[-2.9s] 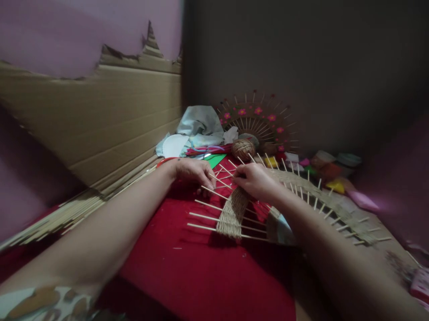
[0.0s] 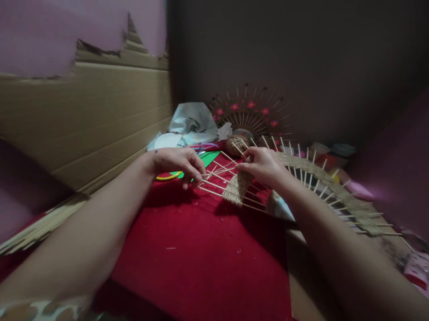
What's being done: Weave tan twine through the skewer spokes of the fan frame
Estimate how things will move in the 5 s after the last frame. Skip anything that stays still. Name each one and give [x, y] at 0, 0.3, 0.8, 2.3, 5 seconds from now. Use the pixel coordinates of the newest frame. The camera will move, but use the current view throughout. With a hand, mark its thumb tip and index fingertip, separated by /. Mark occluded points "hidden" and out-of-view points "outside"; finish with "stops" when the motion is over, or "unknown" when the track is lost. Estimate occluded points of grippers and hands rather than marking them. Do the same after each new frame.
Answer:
woven skewer fan frame: [295, 187] [296, 187] [299, 184] [314, 183] [275, 152]
left hand: [201, 182]/[204, 185] [205, 182]/[207, 189] [206, 189]/[214, 193] [240, 189]/[226, 208] unknown
right hand: [237, 166]/[243, 162] [238, 164]/[244, 160] [239, 161]/[246, 157] [257, 135]/[250, 142] [241, 171]/[238, 165]

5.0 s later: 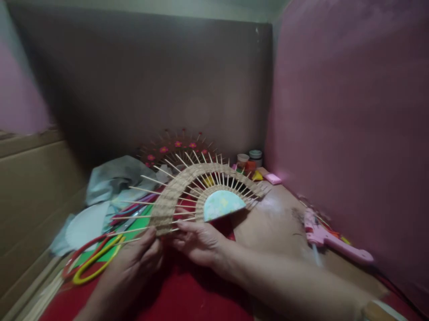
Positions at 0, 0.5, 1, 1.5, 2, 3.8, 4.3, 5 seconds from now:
woven skewer fan frame: [204, 192] [213, 192] [215, 194] [213, 198] [216, 199] [223, 206] [222, 208] [220, 208]
tan twine: hidden [154, 226] [156, 223] [156, 226] [153, 239] [158, 232] [165, 234] [163, 235]
right hand: [181, 225]/[178, 218] [192, 216]/[190, 206] [196, 211]/[193, 199] [176, 223]/[177, 228] [178, 230]/[180, 229] [186, 245]/[187, 242] [187, 250]/[177, 248] [187, 251]/[176, 251]

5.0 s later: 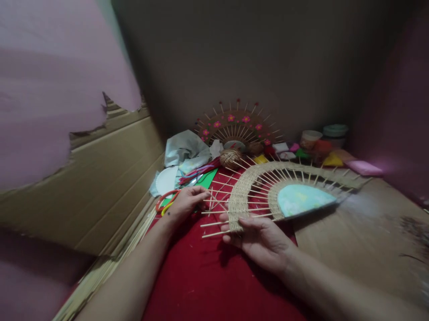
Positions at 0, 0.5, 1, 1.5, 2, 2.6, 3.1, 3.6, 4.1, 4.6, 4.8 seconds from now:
woven skewer fan frame: [278, 187] [276, 187] [277, 188] [275, 187] [266, 188] [266, 189] [266, 189] [261, 193] [257, 198] [257, 204] [255, 212]
tan twine: [214, 200] [214, 198] [217, 195] [225, 190] [219, 191] [215, 192] [210, 189] [216, 195] hidden hidden hidden
left hand: [210, 193]/[209, 198] [206, 189]/[205, 191] [214, 186]/[212, 187] [231, 181]/[228, 184] [218, 179]/[213, 183] [210, 178]/[212, 175] [209, 173]/[207, 174] [225, 177]/[224, 178] [226, 180]/[227, 174] [227, 182]/[227, 177] [227, 182]/[228, 179]
right hand: [238, 220]/[228, 216] [238, 221]/[229, 216] [237, 221]/[226, 217] [236, 227]/[224, 221] [236, 232]/[224, 226] [235, 232]/[221, 230] [236, 236]/[217, 231] [232, 250]/[213, 236] [228, 255]/[209, 248] [216, 280]/[208, 282] [235, 183]/[227, 181]

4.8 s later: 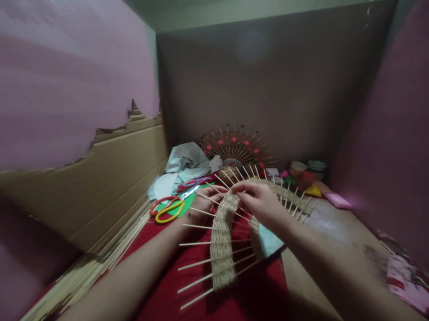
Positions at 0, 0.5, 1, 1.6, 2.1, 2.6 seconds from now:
woven skewer fan frame: [249, 225] [250, 229] [256, 237] [256, 239] [252, 241] [246, 240]
tan twine: hidden [221, 206] [220, 210] [218, 210] [218, 215] [218, 207]
left hand: [227, 195]/[227, 192] [223, 201]/[222, 200] [217, 204]/[221, 195] [221, 198]/[221, 194] [225, 201]/[224, 199] [216, 197]/[219, 200]
right hand: [236, 196]/[229, 193] [227, 197]/[223, 200] [229, 206]/[224, 206] [229, 209]/[224, 209] [220, 208]/[224, 212] [223, 205]/[221, 207]

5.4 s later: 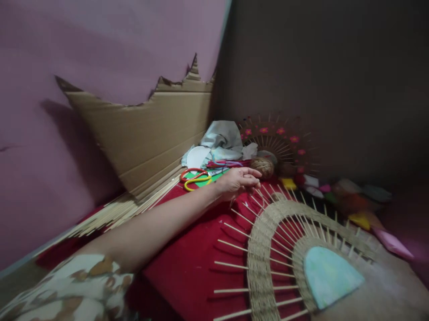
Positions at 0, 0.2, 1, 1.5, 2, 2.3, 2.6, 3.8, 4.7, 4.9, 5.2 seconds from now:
tan twine: [258, 193] [268, 195] [269, 199] [266, 194] [258, 209] [266, 198] [259, 211] [264, 191] [256, 184] [254, 185] [253, 185]
left hand: [261, 183]/[261, 176] [270, 187]/[272, 181] [276, 187]/[276, 187] [269, 202]/[272, 197] [258, 201]/[259, 200] [264, 199]/[264, 196] [264, 199]/[259, 197] [257, 197]/[259, 196] [263, 203]/[258, 207] stops

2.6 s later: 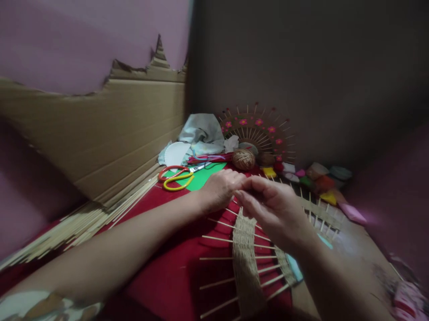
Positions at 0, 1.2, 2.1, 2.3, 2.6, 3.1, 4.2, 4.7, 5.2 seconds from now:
tan twine: [239, 203] [246, 182] [238, 177] [236, 177] [234, 177] [235, 182] [237, 182] [239, 181] [241, 179]
left hand: [245, 190]/[240, 189] [239, 189]/[241, 188] [245, 195]/[241, 199] [243, 194]/[239, 199] [243, 194]/[239, 199] [244, 197]/[238, 200] [240, 195]/[240, 184] [241, 196]/[240, 194] [241, 197]/[238, 194]
right hand: [239, 195]/[236, 200] [257, 181]/[252, 180] [247, 174]/[240, 174] [242, 177]/[237, 178] [234, 178]/[230, 178] [236, 181]/[231, 182] [243, 179]/[239, 180] [243, 179]/[238, 179] [244, 170]/[232, 168]

